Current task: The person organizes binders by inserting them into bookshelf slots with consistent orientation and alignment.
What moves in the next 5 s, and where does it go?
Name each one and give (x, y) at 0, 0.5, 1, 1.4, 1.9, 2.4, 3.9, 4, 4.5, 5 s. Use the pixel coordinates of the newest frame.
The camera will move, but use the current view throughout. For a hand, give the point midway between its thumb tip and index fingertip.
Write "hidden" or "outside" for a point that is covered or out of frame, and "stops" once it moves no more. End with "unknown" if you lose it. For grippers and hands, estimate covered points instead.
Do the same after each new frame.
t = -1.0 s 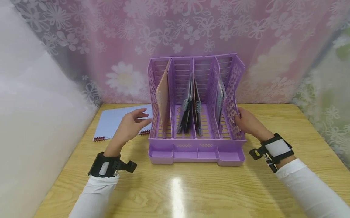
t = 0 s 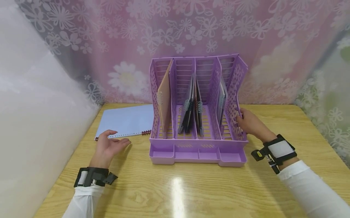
light blue ring binder: (126, 121) (126, 117) (123, 113) (122, 114) (117, 114) (114, 111) (122, 122) (124, 124) (137, 130) (141, 120)
left hand: (119, 138) (120, 128) (120, 121) (122, 120) (117, 120) (116, 119) (106, 133) (107, 135) (118, 138) (124, 134)

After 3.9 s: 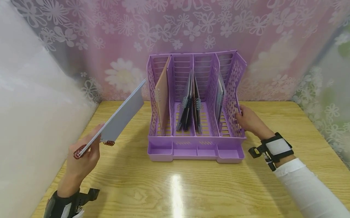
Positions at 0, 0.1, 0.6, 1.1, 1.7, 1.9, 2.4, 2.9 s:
light blue ring binder: (119, 119) (121, 122) (133, 128) (137, 117) (148, 105) (151, 100) (157, 84) (158, 72)
left hand: (104, 131) (104, 133) (116, 136) (121, 132) (131, 123) (137, 118) (147, 110) (153, 100)

